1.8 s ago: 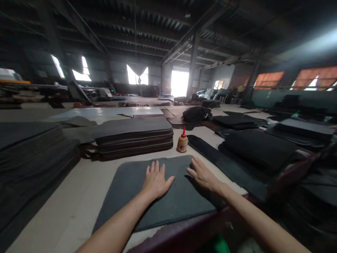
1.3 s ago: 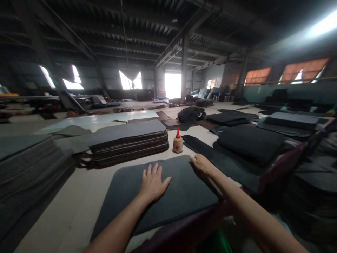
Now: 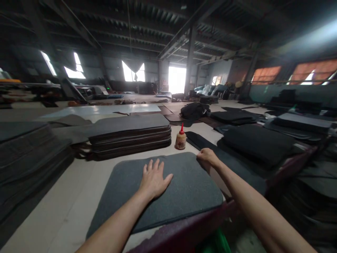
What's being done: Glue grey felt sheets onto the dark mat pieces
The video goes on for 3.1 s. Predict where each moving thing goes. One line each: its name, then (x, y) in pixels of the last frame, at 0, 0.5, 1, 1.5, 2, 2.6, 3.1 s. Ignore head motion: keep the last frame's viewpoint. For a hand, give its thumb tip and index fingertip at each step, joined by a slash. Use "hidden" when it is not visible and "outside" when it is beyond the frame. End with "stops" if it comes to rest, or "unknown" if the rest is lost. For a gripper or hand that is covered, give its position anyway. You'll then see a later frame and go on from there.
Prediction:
dark mat with grey felt sheet: (158, 188) (163, 192) (163, 192) (163, 192) (167, 194) (167, 190) (165, 190)
left hand: (171, 174)/(163, 163) (171, 174)/(163, 163) (163, 196)/(161, 180) (139, 225)/(140, 194) (152, 231)/(152, 232) (154, 237)/(156, 238) (154, 245)/(157, 205)
right hand: (199, 157)/(199, 158) (186, 163)/(191, 154) (167, 195)/(173, 174) (181, 211)/(175, 187) (182, 235)/(177, 226) (181, 238)/(176, 238) outside/(164, 210)

